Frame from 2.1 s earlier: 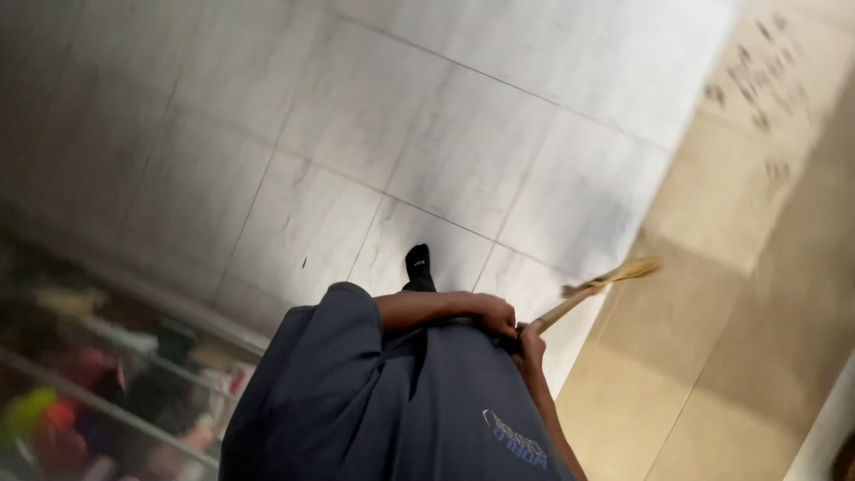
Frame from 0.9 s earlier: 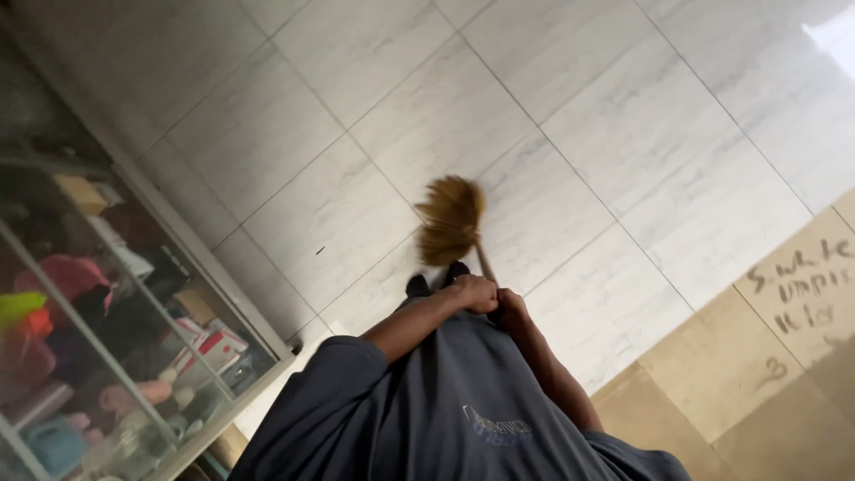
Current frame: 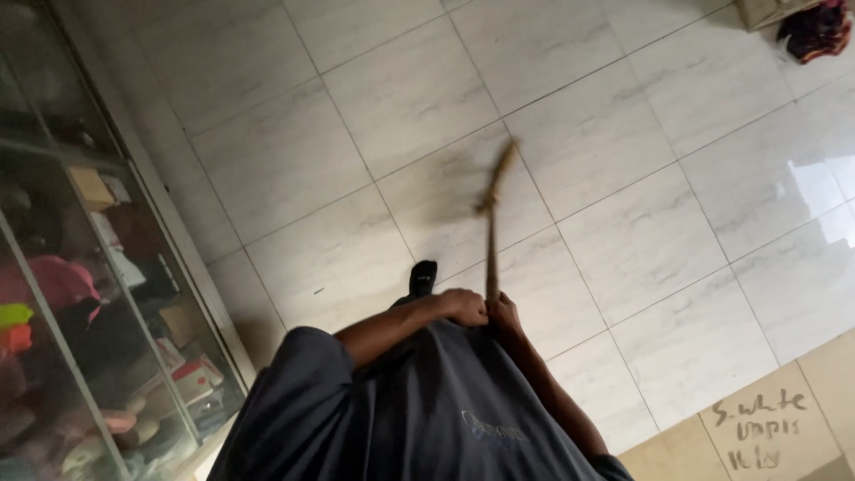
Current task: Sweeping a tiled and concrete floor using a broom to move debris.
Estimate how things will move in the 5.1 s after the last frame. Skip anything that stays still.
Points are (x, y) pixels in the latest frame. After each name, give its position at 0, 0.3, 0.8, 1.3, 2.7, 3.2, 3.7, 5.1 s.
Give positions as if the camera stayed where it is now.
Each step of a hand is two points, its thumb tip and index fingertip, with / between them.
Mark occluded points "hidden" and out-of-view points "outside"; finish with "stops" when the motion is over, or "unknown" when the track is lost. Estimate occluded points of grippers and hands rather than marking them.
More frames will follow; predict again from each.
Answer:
straw broom with wooden handle: (492, 211) (388, 205) (561, 195) (539, 110) (530, 21) outside (397, 6) outside
left hand: (494, 317)/(477, 322) (478, 285)/(464, 295) (551, 251)/(542, 254) (501, 195)/(496, 204) (482, 88)/(478, 105) (383, 36)/(385, 66) (440, 42)/(432, 63) outside
right hand: (489, 301)/(488, 296) (468, 265)/(462, 269) (548, 254)/(549, 267) (504, 205)/(505, 212) (488, 116)/(489, 119) (397, 100)/(387, 84) (441, 52)/(441, 57) (376, 15)/(380, 19)

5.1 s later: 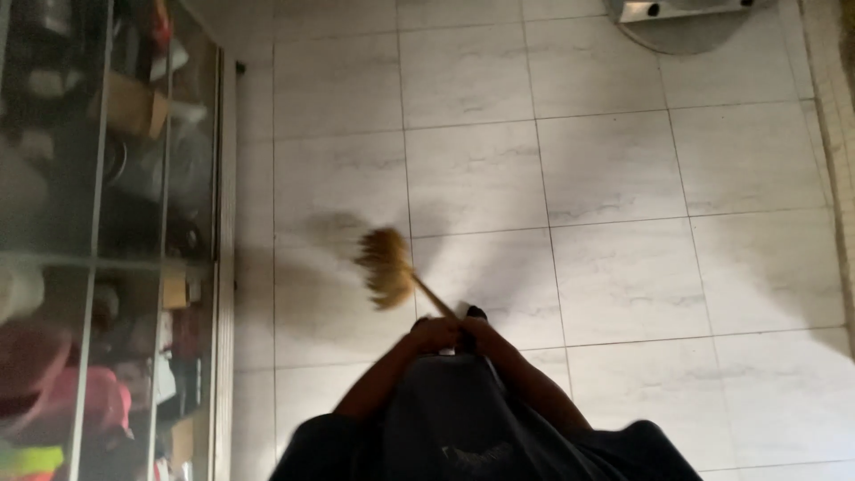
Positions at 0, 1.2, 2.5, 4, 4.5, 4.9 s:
straw broom with wooden handle: (410, 275) (383, 165) (501, 62) outside outside (568, 1)
left hand: (461, 335)/(454, 334) (441, 252)/(431, 265) (477, 130)/(470, 148) outside/(474, 14) outside/(450, 8) (517, 14)/(506, 26)
right hand: (462, 318)/(464, 323) (434, 248)/(436, 251) (479, 165)/(479, 166) (485, 28)/(481, 39) (456, 47)/(452, 55) (520, 58)/(518, 70)

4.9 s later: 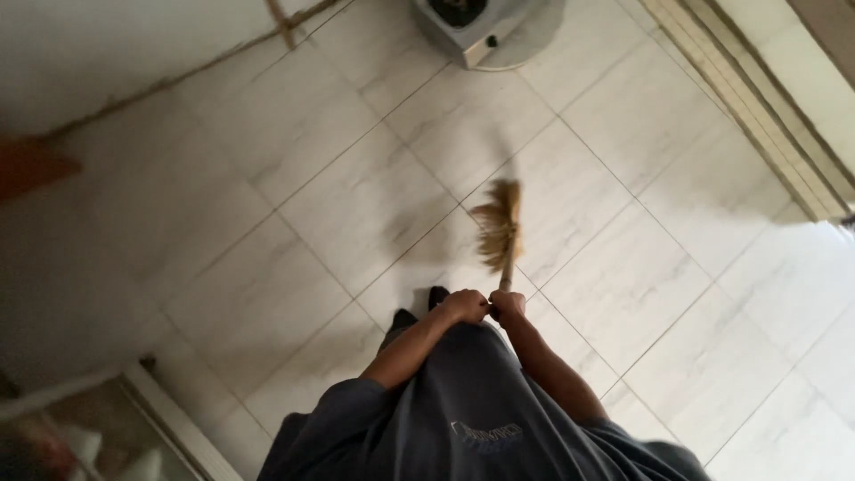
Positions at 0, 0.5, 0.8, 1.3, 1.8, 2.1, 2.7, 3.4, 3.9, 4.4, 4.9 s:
straw broom with wooden handle: (510, 234) (403, 162) (279, 161) (440, 146) (458, 60) (336, 17) (458, 30) outside (503, 2) outside outside
left hand: (490, 310)/(484, 319) (434, 272)/(428, 285) (378, 211)/(372, 229) (438, 199)/(433, 208) (429, 143)/(420, 156) (392, 82)/(382, 100) (432, 68)/(424, 83) (471, 0)/(455, 19) (498, 11)/(485, 24) (570, 4)/(544, 8) outside
right hand: (494, 297)/(498, 305) (432, 269)/(437, 263) (369, 216)/(370, 222) (447, 196)/(447, 215) (438, 146)/(440, 154) (387, 96)/(385, 104) (443, 109)/(441, 116) (443, 59)/(454, 63) (479, 88)/(484, 89) (551, 59)/(549, 67) (531, 45)/(526, 49)

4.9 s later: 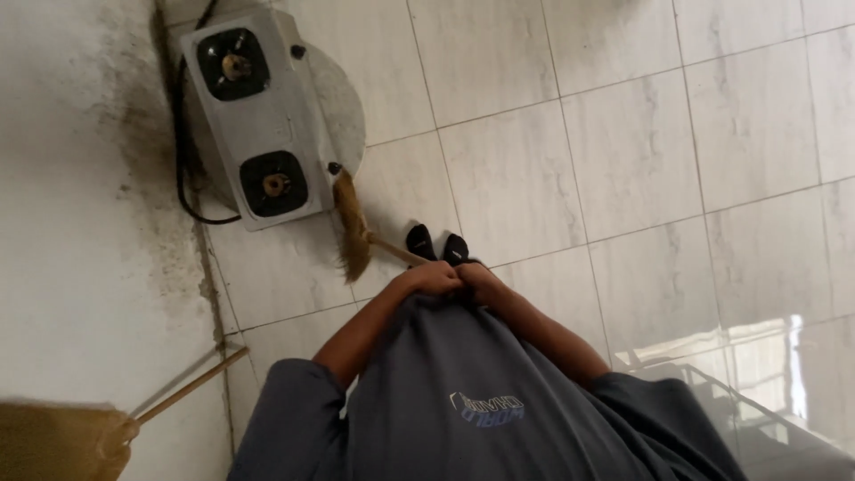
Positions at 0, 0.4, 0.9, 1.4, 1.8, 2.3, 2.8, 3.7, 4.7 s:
straw broom with wooden handle: (370, 239) (507, 170) (587, 88) (399, 119) (541, 32) outside outside outside outside
left hand: (464, 288)/(455, 300) (516, 249)/(504, 254) (569, 216)/(543, 235) (494, 166)/(482, 183) (535, 111)/(521, 126) (540, 23)/(526, 44) outside/(452, 15) outside outside
right hand: (457, 274)/(454, 275) (514, 227)/(517, 240) (553, 207)/(566, 199) (477, 171)/(473, 176) (535, 124)/(536, 131) (532, 41)/(531, 46) (459, 51)/(464, 52) outside outside

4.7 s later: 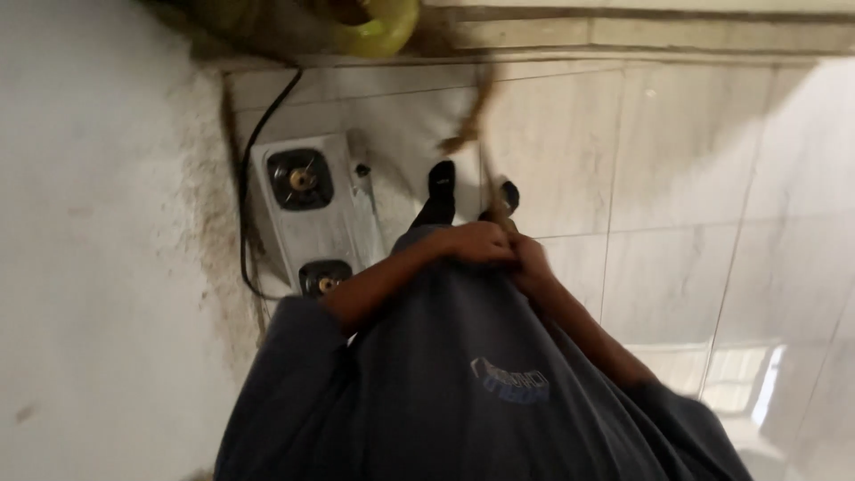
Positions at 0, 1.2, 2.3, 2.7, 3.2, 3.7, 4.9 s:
straw broom with wooden handle: (476, 134) (815, 147) outside outside (616, 222) (794, 187) (682, 236)
left hand: (520, 257)/(491, 266) (719, 234)/(696, 220) (841, 178)/(814, 176) (813, 210)/(788, 206) (648, 192)/(635, 188) (812, 169)/(790, 165) (712, 195)/(704, 185)
right hand: (499, 257)/(501, 246) (683, 216)/(676, 218) (772, 170)/(762, 175) (753, 211)/(741, 222) (619, 180)/(604, 183) (734, 165)/(717, 174) (708, 185)/(677, 197)

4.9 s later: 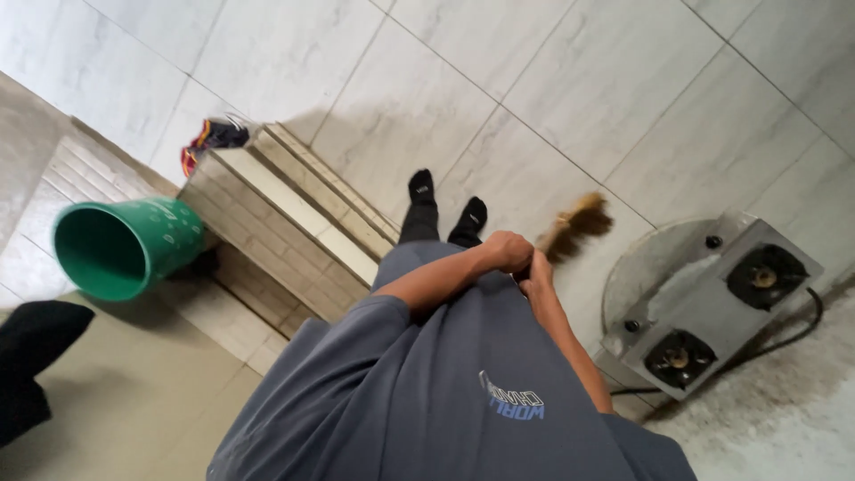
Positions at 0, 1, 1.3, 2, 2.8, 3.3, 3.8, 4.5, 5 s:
straw broom with wooden handle: (564, 223) (600, 71) (628, 118) outside outside outside outside outside outside
left hand: (528, 259)/(522, 260) (532, 224)/(532, 225) (561, 173)/(556, 175) (505, 73)/(496, 85) (594, 13)/(582, 25) outside outside outside outside
right hand: (517, 254)/(533, 244) (538, 199)/(568, 186) (571, 161)/(576, 166) (488, 56)/(490, 48) (573, 15)/(568, 37) outside outside outside outside

